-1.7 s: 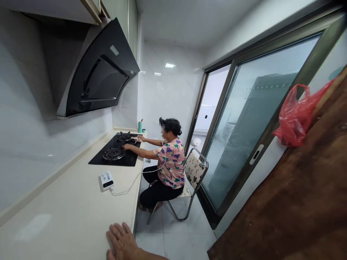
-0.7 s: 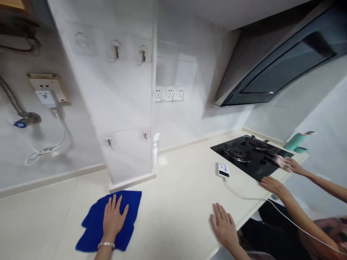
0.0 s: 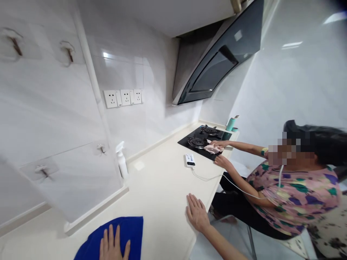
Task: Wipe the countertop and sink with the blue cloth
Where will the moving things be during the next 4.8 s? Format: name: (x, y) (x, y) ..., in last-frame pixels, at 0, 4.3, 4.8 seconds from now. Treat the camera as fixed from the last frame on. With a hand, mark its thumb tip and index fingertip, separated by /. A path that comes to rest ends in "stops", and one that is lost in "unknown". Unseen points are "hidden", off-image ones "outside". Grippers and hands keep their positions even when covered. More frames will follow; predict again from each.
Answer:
blue cloth: hidden (39, 251) (45, 246)

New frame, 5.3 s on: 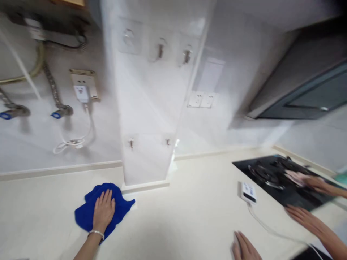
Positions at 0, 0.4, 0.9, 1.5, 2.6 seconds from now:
blue cloth: (103, 210) (129, 236) outside outside outside
left hand: (112, 200)/(110, 191) (137, 238)/(138, 218) outside/(208, 252) outside outside/(117, 258)
right hand: (232, 241)/(234, 230) (238, 242)/(237, 230) (240, 242)/(239, 230) (241, 244)/(240, 232) (241, 249)/(238, 234)

